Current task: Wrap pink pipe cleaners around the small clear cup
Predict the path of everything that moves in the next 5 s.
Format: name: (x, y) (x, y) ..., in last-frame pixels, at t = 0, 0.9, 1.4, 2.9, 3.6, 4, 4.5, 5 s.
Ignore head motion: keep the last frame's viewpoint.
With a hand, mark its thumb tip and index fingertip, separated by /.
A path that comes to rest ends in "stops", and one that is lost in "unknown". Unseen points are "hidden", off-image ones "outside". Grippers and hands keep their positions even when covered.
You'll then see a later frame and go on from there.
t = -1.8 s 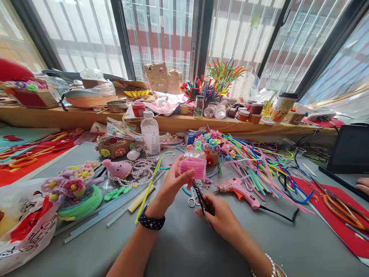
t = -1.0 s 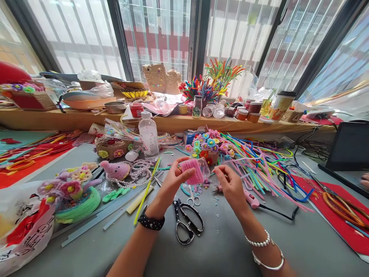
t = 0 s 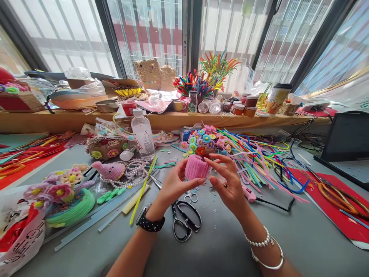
small clear cup wrapped in pink pipe cleaners: (197, 168) (167, 154) (165, 152) (172, 154) (184, 159) (186, 161) (185, 164) (196, 175)
short pink pipe cleaner piece: hidden (201, 170) (200, 169) (198, 163) (211, 158) (197, 168) (196, 179) (204, 188)
left hand: (204, 180)/(198, 160) (175, 155)/(170, 150) (165, 152)/(169, 149) (173, 155)/(177, 151) (187, 161)/(182, 152) (191, 162)/(185, 152) (194, 166)/(183, 154) (207, 185)/(199, 164)
right hand: (211, 176)/(204, 161) (194, 187)/(192, 187) (202, 171)/(202, 174) (200, 165)/(201, 158) (209, 166)/(207, 165) (201, 171)/(204, 165) (196, 175)/(197, 174) (204, 167)/(203, 170)

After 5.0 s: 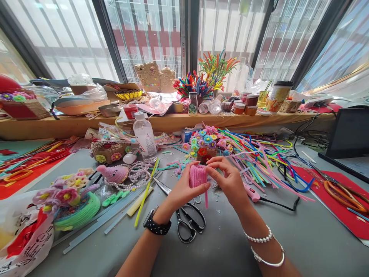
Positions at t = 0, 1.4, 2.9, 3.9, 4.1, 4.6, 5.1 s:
short pink pipe cleaner piece: (206, 189) (205, 184) (211, 184) (205, 183) (205, 183) (207, 184) (202, 198)
left hand: (209, 185)/(201, 164) (208, 184)/(198, 160) (215, 182)/(199, 166) (207, 178)/(194, 163) (207, 179)/(195, 163) (207, 190)/(200, 163) (208, 197)/(204, 164)
right hand: (205, 168)/(205, 170) (205, 162)/(204, 166) (209, 162)/(205, 164) (204, 170)/(200, 160) (204, 172)/(199, 162) (205, 181)/(206, 183) (203, 183)/(207, 185)

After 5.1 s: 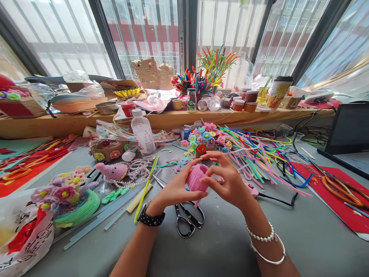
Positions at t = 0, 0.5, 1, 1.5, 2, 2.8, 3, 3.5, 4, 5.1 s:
small clear cup wrapped in pink pipe cleaners: (197, 178) (199, 172) (204, 172) (207, 173) (209, 172) (208, 168) (202, 161) (201, 161) (201, 160) (195, 167)
short pink pipe cleaner piece: (201, 194) (204, 185) (213, 182) (214, 180) hidden hidden hidden hidden hidden hidden
left hand: (207, 193)/(203, 161) (209, 186)/(202, 161) (211, 195)/(205, 160) (207, 186)/(207, 161) (208, 185)/(210, 162) (205, 173)/(204, 159) (200, 166)/(198, 154) (201, 168)/(196, 152) (200, 169)/(195, 151) (198, 179)/(196, 154)
right hand: (202, 180)/(205, 181) (208, 168)/(209, 173) (212, 163)/(218, 178) (213, 159)/(220, 177) (215, 157)/(223, 175) (218, 156)/(221, 173) (218, 157)/(216, 169) (210, 161)/(211, 165) (208, 164)/(209, 166) (200, 178)/(200, 177)

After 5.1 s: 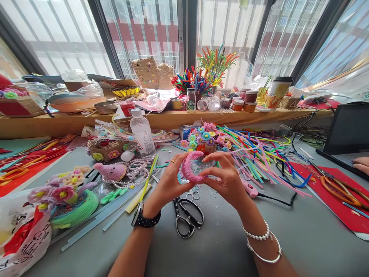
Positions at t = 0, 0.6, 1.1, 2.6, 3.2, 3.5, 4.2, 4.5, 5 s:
small clear cup wrapped in pink pipe cleaners: (194, 167) (191, 162) (190, 163) (199, 162) (197, 164) (194, 165) (188, 161) stops
pink hot glue gun: (250, 189) (250, 189) (250, 189) (250, 189) (250, 189) (250, 189) (229, 178) (231, 177) (239, 156)
short pink pipe cleaner piece: hidden (199, 175) (202, 170) (200, 160) (199, 160) (199, 157) (187, 150) stops
left hand: (198, 179)/(196, 154) (201, 172)/(191, 152) (195, 165)/(184, 150) (194, 169)/(190, 155) (194, 167)/(191, 161) (191, 164)/(187, 160) (183, 159)/(180, 157) stops
right hand: (199, 178)/(199, 178) (194, 181)/(195, 152) (195, 178)/(197, 153) (198, 172)/(200, 155) (197, 172)/(198, 153) (204, 159)/(203, 156) (223, 171)/(227, 169) (231, 184)/(235, 178) (237, 163)/(242, 161)

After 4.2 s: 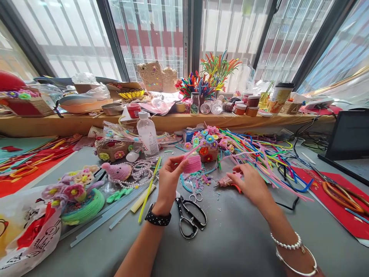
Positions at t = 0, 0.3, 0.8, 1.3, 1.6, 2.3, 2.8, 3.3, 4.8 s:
pink hot glue gun: (232, 181) (233, 180) (241, 159) (232, 152) (228, 154) (229, 153) (231, 153) (233, 152) (239, 153)
short pink pipe cleaner piece: (191, 152) (193, 150) (192, 150) (197, 155) (200, 154) (200, 154) (200, 154) stops
left hand: (188, 161)/(184, 158) (187, 161)/(183, 158) (188, 162)/(183, 158) (195, 166)/(191, 161) (196, 166)/(192, 161) (195, 167)/(191, 162) (195, 167)/(191, 162) (194, 166)/(190, 162) (191, 165)/(188, 161)
right hand: (226, 174)/(230, 172) (233, 187)/(237, 180) (240, 166)/(245, 164) (228, 159)/(236, 159) (225, 159)/(233, 158) (226, 161)/(232, 158) (226, 161)/(235, 157) (229, 161)/(237, 156) (235, 160)/(243, 164)

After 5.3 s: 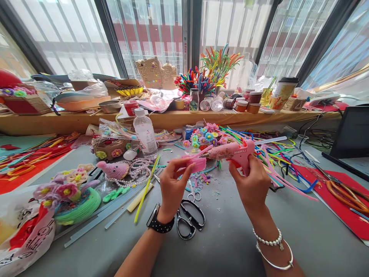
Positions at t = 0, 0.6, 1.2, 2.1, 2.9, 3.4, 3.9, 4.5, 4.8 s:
small clear cup wrapped in pink pipe cleaners: (197, 164) (198, 164) (196, 163) (196, 162) (194, 162) (208, 186) (205, 172) (205, 175) (205, 178)
pink hot glue gun: (236, 152) (236, 152) (238, 151) (241, 151) (237, 179) (263, 197) stops
short pink pipe cleaner piece: (200, 153) (200, 153) (199, 153) (198, 152) (198, 150) (219, 174) (217, 172) (214, 189) (213, 192)
left hand: (193, 166)/(189, 161) (194, 166)/(190, 162) (192, 166)/(189, 161) (192, 166)/(188, 161) (187, 162)/(184, 157) (200, 172)/(202, 170) (195, 161)/(206, 159) (202, 168)/(210, 168) (205, 170)/(209, 170)
right hand: (231, 160)/(240, 156) (231, 161)/(239, 156) (234, 160)/(243, 155) (236, 159)/(244, 156) (239, 182)/(240, 187) (215, 197)/(207, 165) (209, 182)/(212, 160) (224, 171)/(213, 167) (214, 170)/(214, 177)

